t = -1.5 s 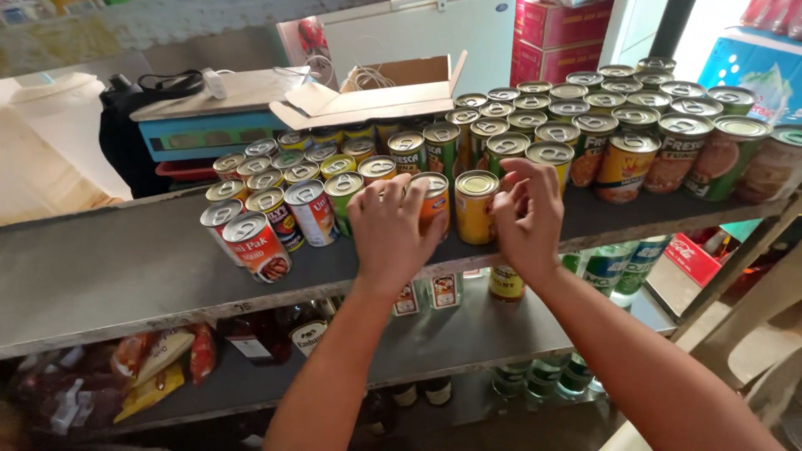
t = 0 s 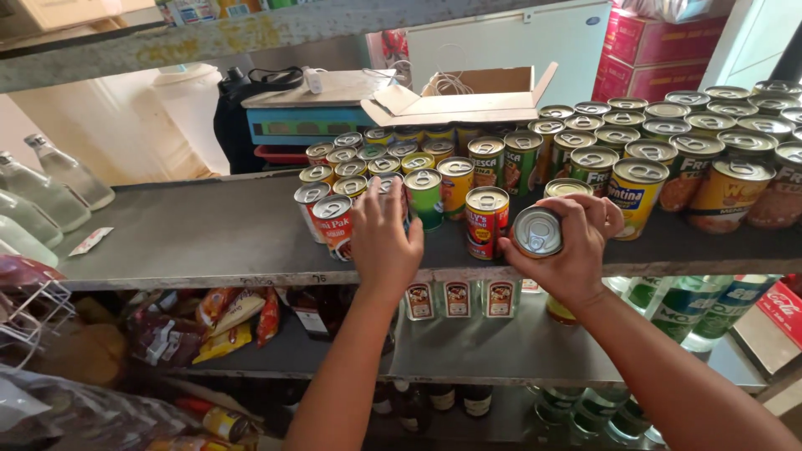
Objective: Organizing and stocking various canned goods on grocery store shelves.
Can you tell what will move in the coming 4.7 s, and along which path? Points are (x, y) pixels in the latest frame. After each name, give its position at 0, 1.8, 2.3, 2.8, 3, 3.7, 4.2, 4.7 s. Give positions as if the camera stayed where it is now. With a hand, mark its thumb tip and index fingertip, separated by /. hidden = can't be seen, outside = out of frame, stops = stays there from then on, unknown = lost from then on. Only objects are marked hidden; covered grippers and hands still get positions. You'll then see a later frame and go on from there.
red Uni-Pak squid can: (336, 227) hidden hidden hidden hidden (407, 226) (431, 223) (428, 222)
yellow Wow Ulam can: (390, 200) outside hidden hidden hidden hidden hidden outside
yellow Argentina meat can: (538, 234) outside hidden hidden hidden hidden hidden hidden
left hand: (414, 218)/(399, 182) outside outside outside (370, 105)/(370, 75) (401, 245)/(376, 191) (387, 218)/(370, 194) (396, 222)/(379, 209)
right hand: (506, 240)/(543, 204) outside unknown

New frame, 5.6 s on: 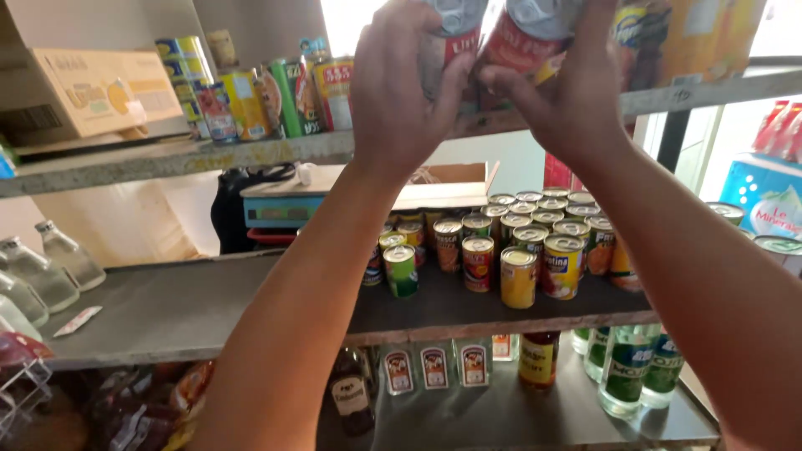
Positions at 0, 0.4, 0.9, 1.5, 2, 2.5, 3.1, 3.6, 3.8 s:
red Uni-Pak squid can: (529, 35) (506, 48) (471, 76) hidden hidden hidden hidden (474, 72) hidden
red and white Uni-Pak can: (454, 35) (457, 58) (440, 78) hidden hidden hidden hidden (423, 71) (423, 71)
dark Family's Brand sardine can: hidden hidden hidden hidden (339, 271) (387, 295) (392, 288) (491, 187) (598, 52)
dark Family's Brand sardine can: (349, 246) (349, 246) (349, 246) (349, 246) (349, 246) (347, 248) (363, 272) (426, 168) (536, 46)
left hand: (466, 53)/(434, 20) (467, 51)/(435, 8) (447, 56)/(425, 31) (391, 147)/(367, 119) (354, 287)/(339, 267) (363, 254)/(362, 251) (376, 286)/(366, 269) (439, 195)/(413, 161) (535, 82)/(505, 29)
right hand: (491, 86)/outside (465, 87)/outside (477, 69)/(502, 34) (489, 145)/(501, 114) (382, 285)/(388, 249) (376, 300)/(383, 257) (379, 295)/(388, 270) (469, 195)/(490, 167) (566, 66)/(598, 24)

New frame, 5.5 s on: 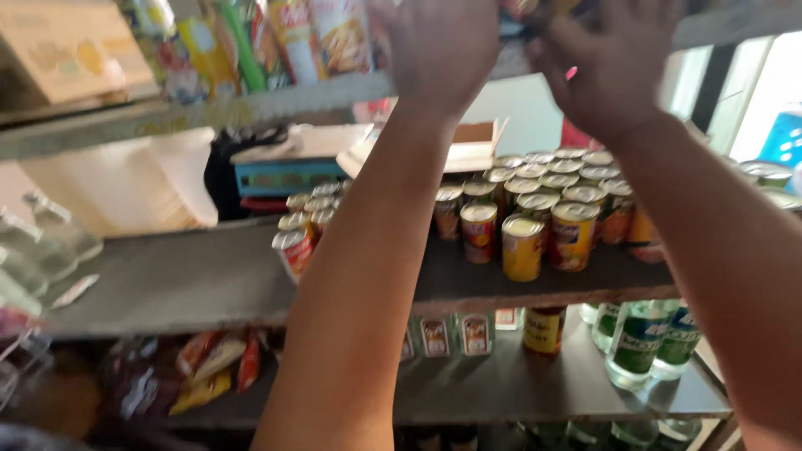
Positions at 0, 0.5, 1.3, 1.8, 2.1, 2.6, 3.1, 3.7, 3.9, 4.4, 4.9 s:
red Uni-Pak can with silver lid: (294, 253) (328, 257) (367, 261) (360, 262) (361, 258) (378, 232) (375, 192) outside outside outside outside
green can with gold lid: (396, 236) (396, 236) (404, 255) (395, 270) (389, 269) (396, 263) (405, 255) outside outside outside outside
yellow and red 555 can: (294, 225) (294, 225) (294, 225) (297, 235) (309, 242) (350, 259) (319, 189) hidden hidden outside outside
left hand: (479, 4)/(474, 15) (328, 205)/(314, 184) (373, 279)/(362, 251) (309, 252)/(275, 231) (332, 258)/(316, 236) (367, 281)/(374, 250) (364, 261)/(369, 209) outside outside outside outside
right hand: (551, 61)/(553, 33) (410, 214)/(412, 174) (387, 267)/(395, 240) (387, 302)/(379, 256) (381, 302)/(371, 256) (389, 290)/(377, 248) (385, 268)/(373, 221) unknown

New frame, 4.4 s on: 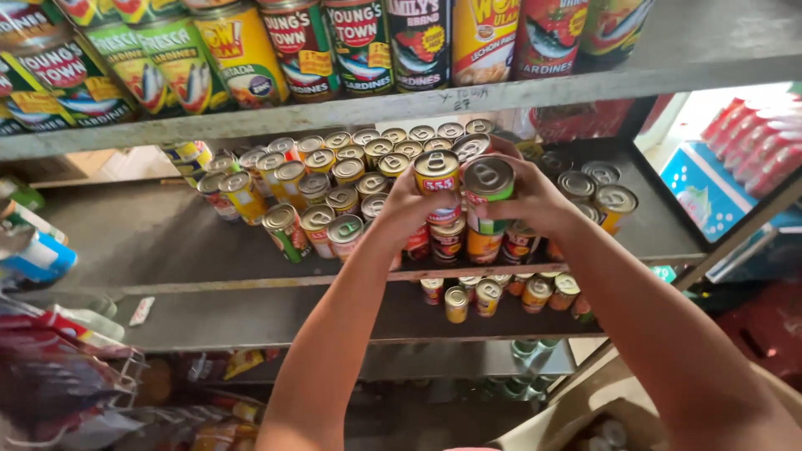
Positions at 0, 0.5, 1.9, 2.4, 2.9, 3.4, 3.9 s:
red Uni-Pak can with silver lid: (474, 157) (475, 143) (487, 146) (504, 137) (502, 159) (485, 156) (485, 156)
green can with gold lid: (489, 192) (503, 176) (554, 153) (554, 165) (557, 159) (542, 157) (542, 157)
yellow and red 555 can: (437, 185) (443, 170) (440, 156) hidden hidden hidden (447, 172)
left hand: (455, 200)/(450, 169) (463, 192)/(444, 149) (451, 167)/(445, 130) (516, 158)/(492, 106) (511, 163)/(496, 124) (494, 143)/(477, 106) (403, 240)/(391, 226)
right hand: (479, 218)/(469, 179) (496, 205)/(481, 163) (532, 159)/(542, 130) (531, 178)/(552, 121) (533, 166)/(567, 123) (548, 155)/(602, 105) (426, 265)/(420, 251)

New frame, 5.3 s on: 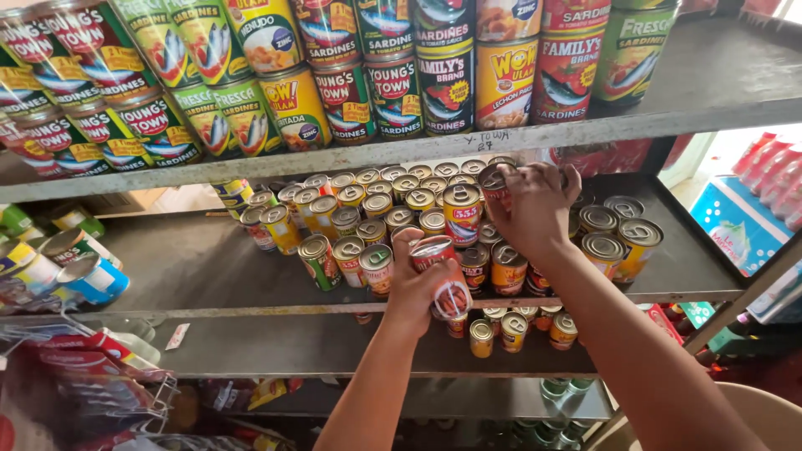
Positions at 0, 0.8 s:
red Uni-Pak squid can: (441, 276) (496, 279)
red Uni-Pak can with silver lid: (497, 188) (575, 234)
left hand: (446, 261)/(422, 236) (518, 292)/(496, 243)
right hand: (493, 205)/(505, 171) (564, 252)/(618, 193)

